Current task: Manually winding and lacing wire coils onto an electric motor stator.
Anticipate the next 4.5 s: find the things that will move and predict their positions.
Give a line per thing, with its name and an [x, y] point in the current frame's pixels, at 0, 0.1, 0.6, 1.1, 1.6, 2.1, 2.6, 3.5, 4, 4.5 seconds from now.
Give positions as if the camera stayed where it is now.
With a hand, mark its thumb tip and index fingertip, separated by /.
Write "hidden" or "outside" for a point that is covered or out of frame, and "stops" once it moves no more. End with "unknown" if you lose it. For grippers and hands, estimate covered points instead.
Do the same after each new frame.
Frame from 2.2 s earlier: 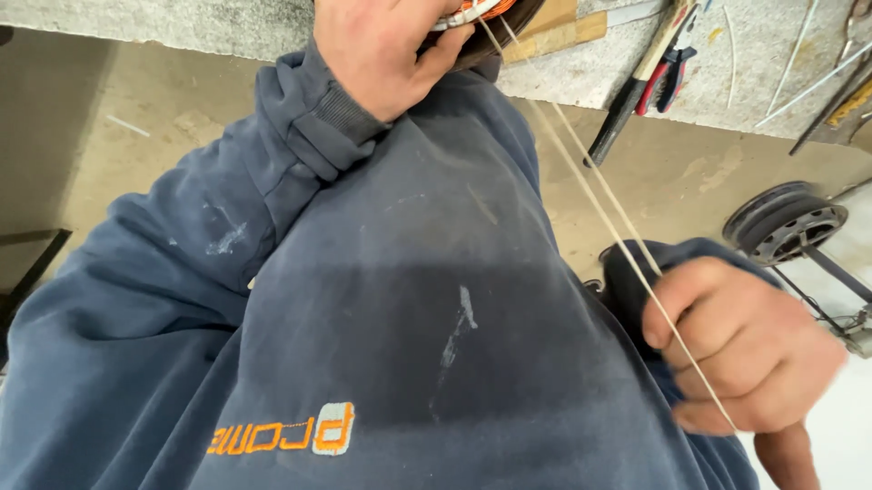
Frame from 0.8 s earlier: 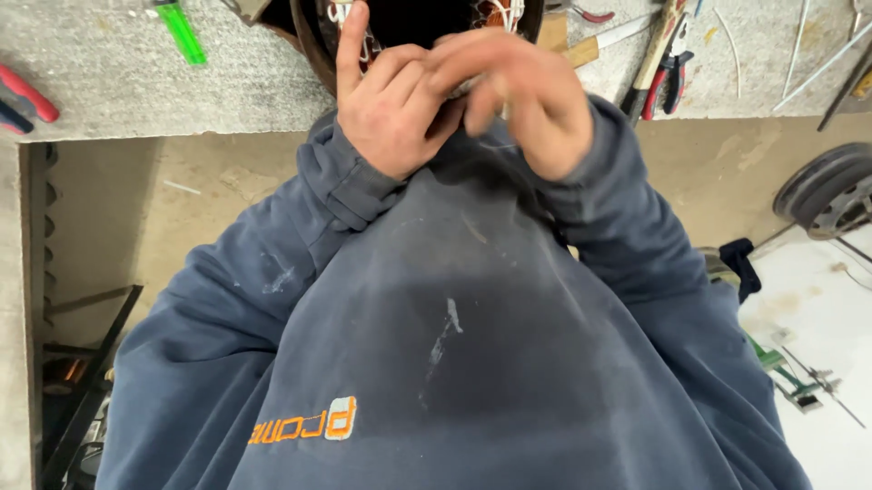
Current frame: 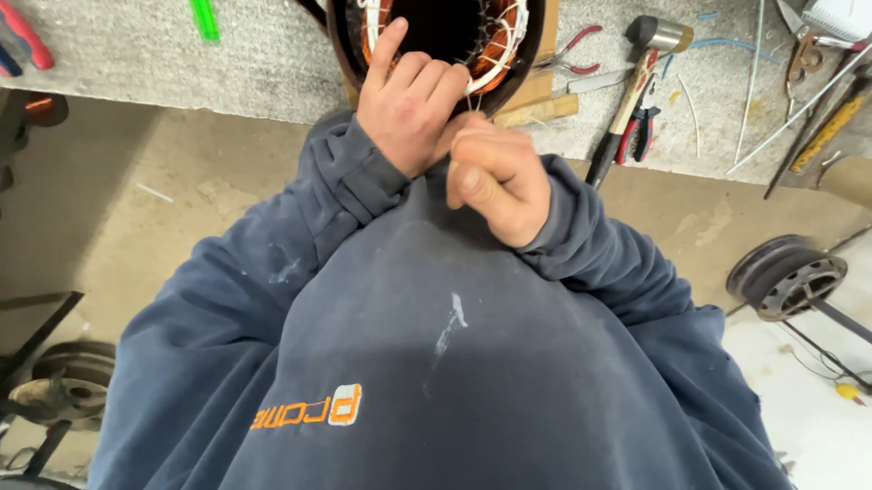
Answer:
motor stator with copper windings: [436, 27] [429, 28] [424, 24] [426, 22] [428, 41] [411, 34] [422, 50] [402, 18] outside [400, 17]
white lacing string: [473, 103] [464, 120] [483, 127] [498, 120] [498, 121] [463, 121] [453, 119] [466, 109] [523, 133] [447, 36]
left hand: [465, 102]/[455, 79] [472, 102]/[450, 88] [478, 95]/[435, 98] [457, 93]/[446, 75] [450, 103]/[454, 79] [436, 100]/[438, 67] [429, 106]/[429, 78] [420, 92]/[428, 73] [417, 83]/[433, 61] [416, 91]/[429, 68]
right hand: [458, 177]/[465, 201] [450, 189]/[456, 211] [426, 228]/[460, 222] [436, 224]/[477, 218] [506, 204]/[511, 215] [490, 213]/[512, 220] [494, 205]/[516, 214] [504, 197]/[518, 209] [586, 184]/[554, 194] [460, 64]/[464, 34]

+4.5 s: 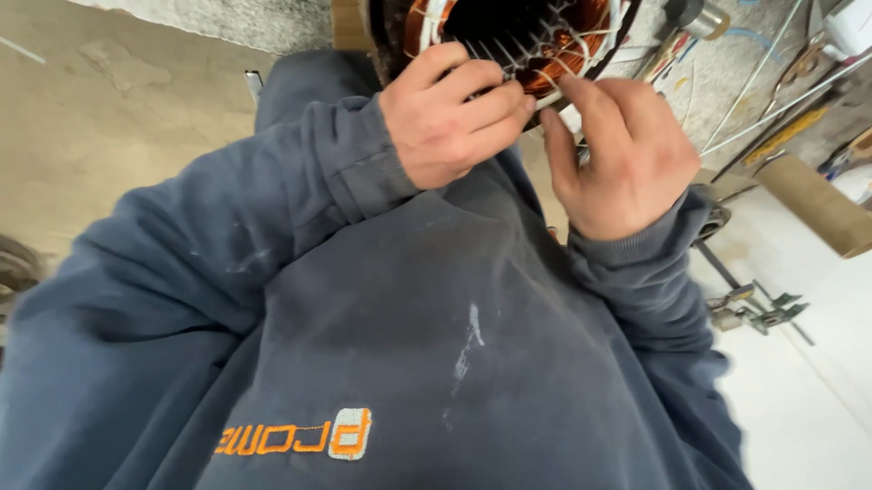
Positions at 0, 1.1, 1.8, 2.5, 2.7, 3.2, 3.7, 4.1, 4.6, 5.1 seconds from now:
motor stator with copper windings: [501, 20] [445, 32] [425, 40] [427, 30] [426, 28] [436, 26] [447, 27] [417, 26] [428, 36] outside
white lacing string: [556, 75] [514, 86] [508, 274] [534, 212] [513, 112] [510, 111] [538, 170] [487, 88] [481, 187] [477, 194]
left hand: [491, 116]/[517, 98] [456, 121]/[480, 104] [435, 121]/[465, 114] [445, 121]/[466, 111] [441, 119]/[463, 108] [444, 115]/[466, 110] [453, 120]/[471, 111] [452, 120]/[469, 115] [465, 130]/[469, 107] [467, 167]/[478, 158]
right hand: [557, 110]/[581, 85] [495, 139]/[511, 104] [581, 432]/[549, 351] [603, 305]/[619, 267] [541, 211]/[610, 175] [535, 131]/[548, 117] [550, 193]/[522, 185] [528, 123]/[480, 141] [500, 209]/[472, 203] [507, 229]/[478, 216]

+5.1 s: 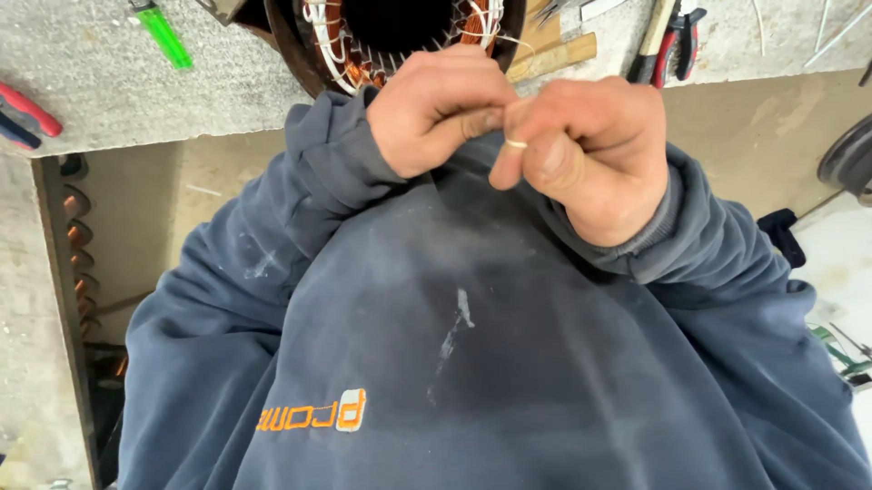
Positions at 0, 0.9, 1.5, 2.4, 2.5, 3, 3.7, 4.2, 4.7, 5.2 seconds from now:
white lacing string: [515, 142] [598, 67] [628, 40] outside outside outside outside [593, 66] [550, 111] [617, 4]
mallet with black grip: [654, 34] outside outside outside hidden outside outside outside outside outside
left hand: [505, 124]/[514, 110] [518, 133]/[539, 121] [552, 93]/[552, 83] [564, 90]/[572, 51] [564, 94]/[574, 49] [559, 97]/[570, 60] [547, 101]/[557, 70] [521, 117]/[532, 84] [496, 132]/[516, 111] [532, 14]/[538, 31]
right hand: [540, 152]/[518, 161] outside outside outside outside outside outside outside outside outside

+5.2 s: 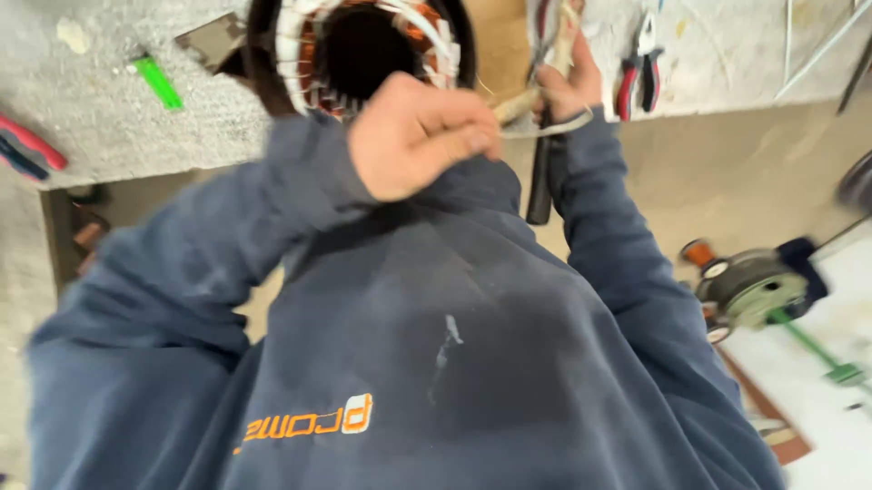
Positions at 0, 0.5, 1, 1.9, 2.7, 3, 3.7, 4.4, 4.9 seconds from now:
white lacing string: [545, 131] [533, 136] [522, 111] [509, 107] [532, 121] [522, 114] [519, 145] [508, 147] [531, 148]
mallet with black grip: [556, 75] [700, 104] stops
flat wooden stick: [515, 106] [573, 129] [659, 140] [601, 178] [640, 99] hidden hidden hidden hidden
left hand: [484, 141]/[491, 150] [490, 133]/[491, 128] [480, 103]/[467, 110] [474, 95]/[471, 98] [490, 106]/[490, 107] [484, 98]/[484, 103] [494, 125]/[488, 129] [490, 125]/[480, 128] [506, 126]/[500, 130]
right hand: [545, 69]/[570, 18] [503, 139]/[494, 105] [550, 122]/[549, 106] [505, 191]/[500, 144] [564, 185]/[538, 200] [542, 163]/[511, 176] [611, 200]/[544, 219] [586, 154]/[537, 182] [634, 144]/[580, 182]

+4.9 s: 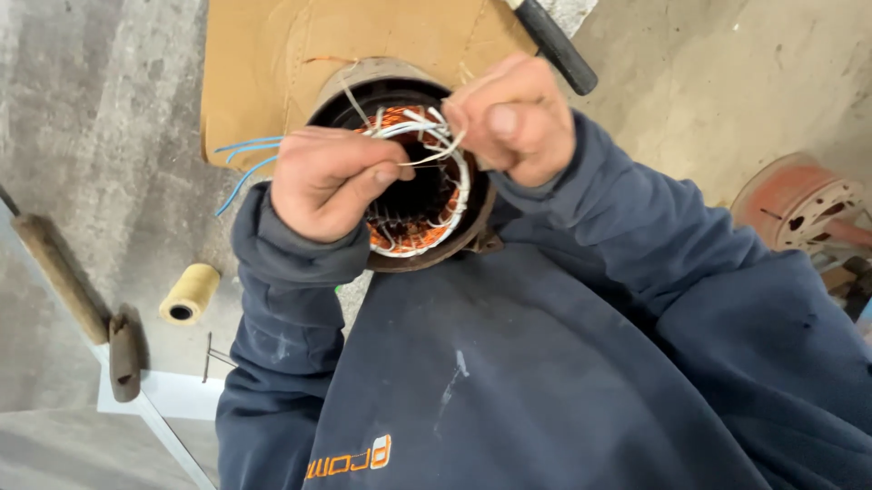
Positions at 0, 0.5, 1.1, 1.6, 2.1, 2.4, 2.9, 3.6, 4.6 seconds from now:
motor stator with copper windings: [402, 184] [402, 184] [402, 184] [402, 184] [402, 184] [402, 184] [312, 106] [324, 102] [311, 113]
white lacing string: [439, 155] [478, 158] [400, 143] [416, 104] [434, 126] [422, 118] [333, 153] [396, 160] [390, 101]
flat wooden stick: hidden hidden hidden [620, 8] outside outside stops
left hand: [391, 159]/[395, 162] [427, 166]/[428, 166] [385, 130]/[392, 137] [356, 116]/[372, 123] [392, 145]/[394, 132] [405, 142]/[403, 132] [415, 136]/[358, 107] [389, 120]/[367, 102] [380, 138]/[368, 112]
right hand: [501, 110]/[516, 152] [520, 157]/[533, 175] [449, 156]/[461, 171] outside unknown

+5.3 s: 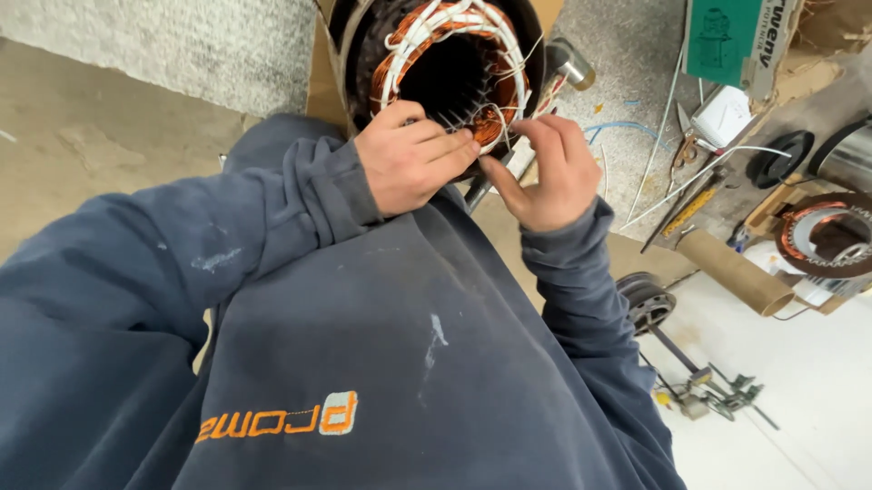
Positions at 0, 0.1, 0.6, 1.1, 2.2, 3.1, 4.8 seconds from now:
motor stator with copper windings: [447, 79] [449, 77] [444, 77] [441, 72] [457, 79] [470, 75] [450, 76]
white lacing string: [501, 125] [503, 127] [573, 262] [617, 266] [535, 161] [500, 137] [501, 141]
left hand: [450, 161]/[476, 145] [451, 162]/[479, 146] [452, 163]/[477, 148] [453, 159]/[473, 146] [465, 162]/[488, 146] [475, 168]/[488, 144] [411, 88]/[357, 9]
right hand: [487, 161]/[520, 127] [492, 154]/[514, 132] [745, 439]/[644, 370] [777, 439]/[715, 371] [537, 182]/[546, 185] [505, 178]/[499, 196] [525, 214]/[518, 233]

